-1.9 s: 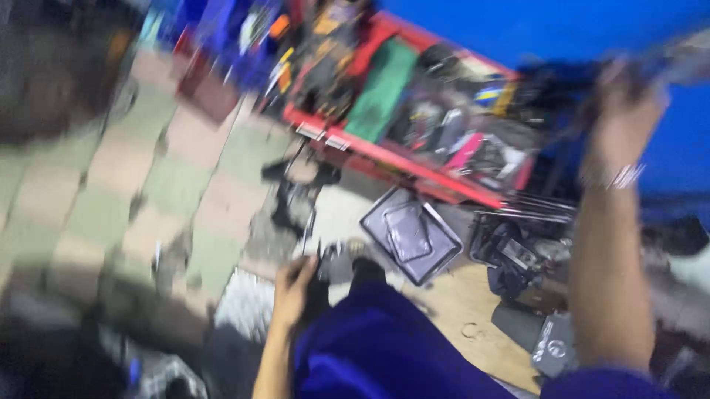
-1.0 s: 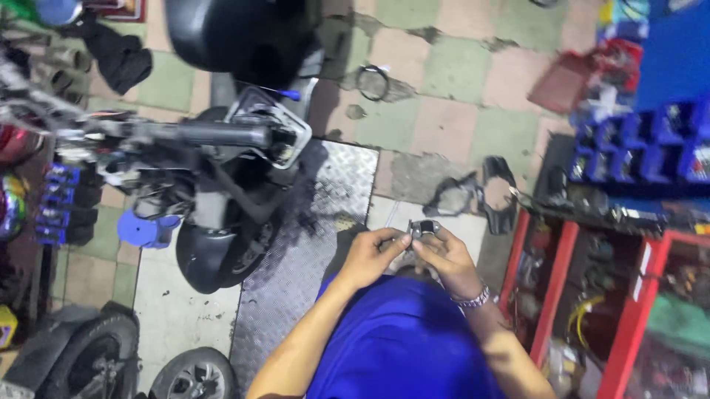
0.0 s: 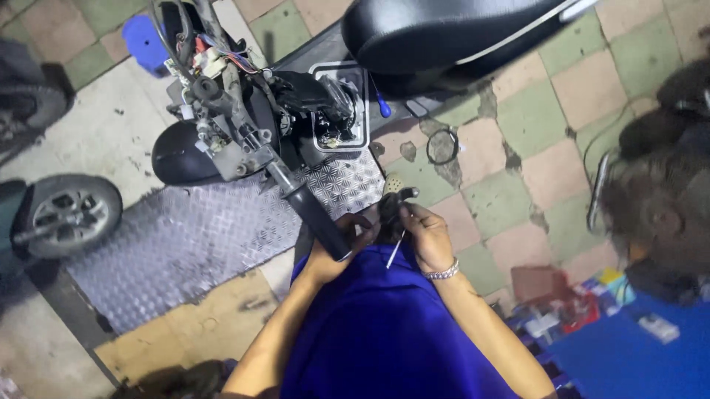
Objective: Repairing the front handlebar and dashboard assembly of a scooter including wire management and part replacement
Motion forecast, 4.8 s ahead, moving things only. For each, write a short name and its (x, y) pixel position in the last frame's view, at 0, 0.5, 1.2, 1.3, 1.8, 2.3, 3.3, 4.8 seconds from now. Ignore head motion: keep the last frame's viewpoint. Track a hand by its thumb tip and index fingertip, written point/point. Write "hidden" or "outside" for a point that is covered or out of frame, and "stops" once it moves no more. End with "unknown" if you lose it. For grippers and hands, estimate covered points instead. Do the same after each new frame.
silver L-shaped hex key: (396, 248) (389, 240) hidden hidden hidden hidden hidden (228, 189)
small black handlebar clamp: (364, 229) (346, 196) (260, 176) (255, 174) (255, 173) (247, 171) (262, 165) (260, 157)
left hand: (374, 234)/(375, 226) (346, 229)/(344, 223) (247, 180)/(248, 191) (242, 181)/(244, 191) (229, 173)/(232, 182) (221, 165)/(222, 176) (232, 162)/(233, 172) (211, 160)/(214, 163)
right hand: (396, 210)/(394, 210) (360, 204)/(361, 213) (298, 146)/(296, 143) (299, 146)/(296, 143) (294, 149)/(285, 153) (289, 149)/(281, 156) (286, 176)/(284, 157) (259, 167)/(293, 163)

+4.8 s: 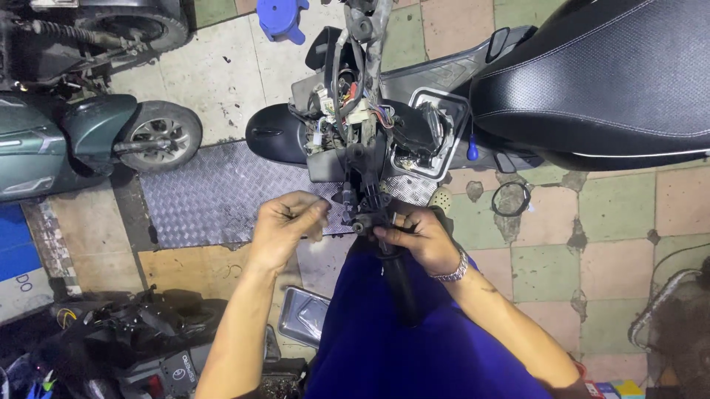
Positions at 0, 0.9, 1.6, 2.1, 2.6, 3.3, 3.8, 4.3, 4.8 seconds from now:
silver L-shaped hex key: (331, 234) hidden hidden hidden hidden hidden (342, 252) (302, 239) (331, 244)
small black handlebar clamp: (372, 225) (383, 214) (372, 218) stops
left hand: (326, 205)/(326, 205) (382, 202)/(377, 194) (322, 192)/(329, 186) (349, 205)/(350, 201) (367, 209)/(360, 205) (381, 262)/(382, 241) (346, 238)/(351, 230) (333, 227)/(327, 226) (357, 221)/(349, 226)
right hand: (367, 233)/(399, 242) (364, 232)/(369, 220) (372, 232)/(381, 225) (372, 234)/(380, 229) (371, 233)/(384, 230) (368, 237)/(377, 231) (381, 238)/(381, 217) (377, 232)/(374, 211) (376, 233)/(372, 213)

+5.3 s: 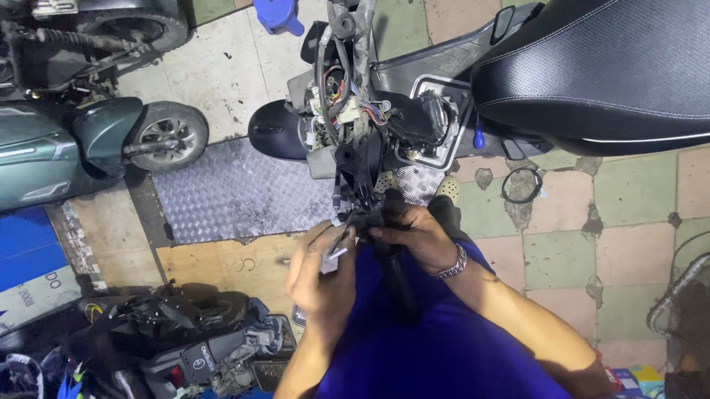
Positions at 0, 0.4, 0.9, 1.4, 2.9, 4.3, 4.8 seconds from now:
silver L-shaped hex key: (334, 252) (334, 241) (339, 233) (335, 242) (335, 239) (354, 247) (353, 228)
left hand: (349, 229)/(342, 231) (351, 222)/(344, 230) (360, 217)/(349, 230) (355, 219)/(348, 220) (357, 217)/(347, 220) (380, 220)/(374, 227) (377, 210)/(373, 211)
right hand: (370, 233)/(380, 227) (372, 233)/(372, 213) (376, 236)/(388, 230) (367, 235)/(371, 221) stops

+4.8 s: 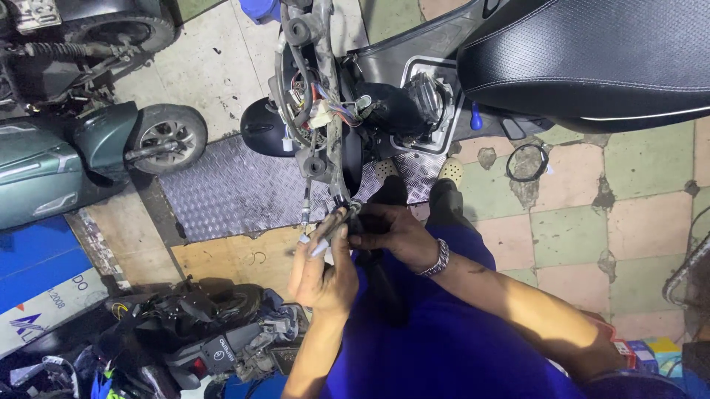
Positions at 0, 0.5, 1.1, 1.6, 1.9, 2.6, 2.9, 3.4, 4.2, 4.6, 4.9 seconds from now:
silver L-shaped hex key: (323, 243) (326, 232) (339, 243) (327, 233) (331, 250) (320, 245) (321, 242) (323, 237) (342, 243) (334, 237) (309, 238)
left hand: (346, 223)/(342, 224) (354, 218)/(345, 217) (355, 218)/(343, 210) (350, 221)/(336, 215) (356, 218)/(347, 215) (355, 223)/(341, 219) (353, 223)/(340, 218) (349, 223)/(319, 218) (357, 274)/(356, 255) (321, 267)/(327, 241) (294, 234)/(323, 230)
right hand: (347, 241)/(349, 224) (346, 241)/(347, 220) (346, 242)/(351, 230) (344, 245)/(349, 228) (345, 241)/(352, 227) (345, 246)/(354, 236) (346, 245)/(360, 236) (348, 243)/(360, 235) (351, 243)/(349, 232) (348, 243)/(346, 229) (342, 245)/(343, 220)

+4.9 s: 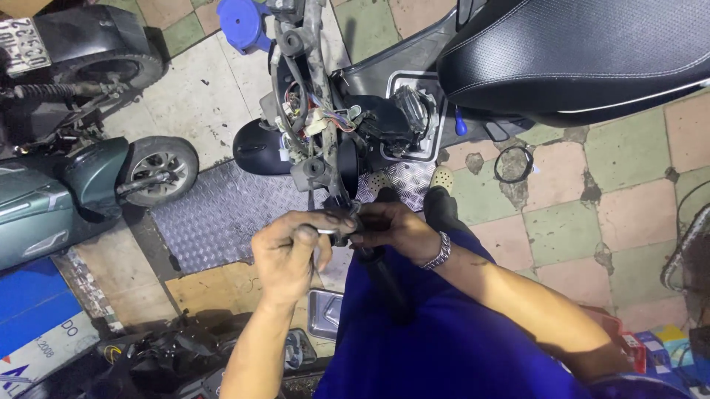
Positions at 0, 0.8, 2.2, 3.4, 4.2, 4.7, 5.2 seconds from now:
silver L-shaped hex key: (319, 232) (259, 271) (267, 236) (303, 239) (306, 254) (314, 252) (303, 260)
left hand: (305, 228)/(332, 224) (264, 278)/(294, 290) (260, 246)/(268, 234) (292, 247)/(330, 228) (328, 258)/(300, 241) (327, 244)/(298, 246) (314, 274)/(300, 245)
right hand: (348, 245)/(346, 222) (357, 241)/(356, 226) (354, 241)/(360, 228) (355, 241)/(357, 226) (357, 238)/(355, 220) (362, 235)/(354, 215) (358, 230)/(351, 210)

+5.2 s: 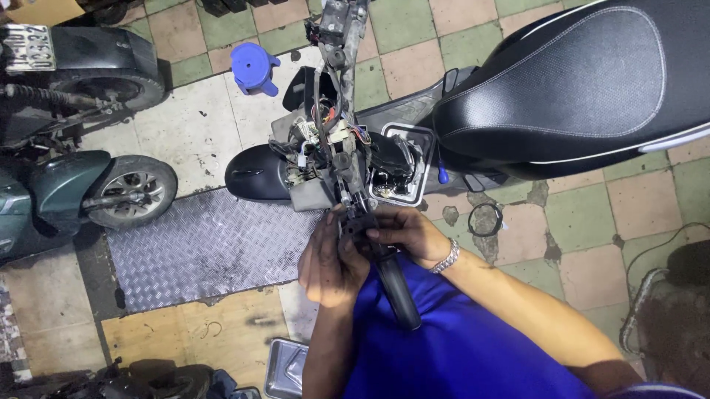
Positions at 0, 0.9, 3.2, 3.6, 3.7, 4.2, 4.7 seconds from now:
silver L-shaped hex key: (339, 229) (363, 227) hidden hidden hidden hidden (431, 308)
left hand: (350, 242)/(336, 216) (372, 206)/(366, 206) unknown

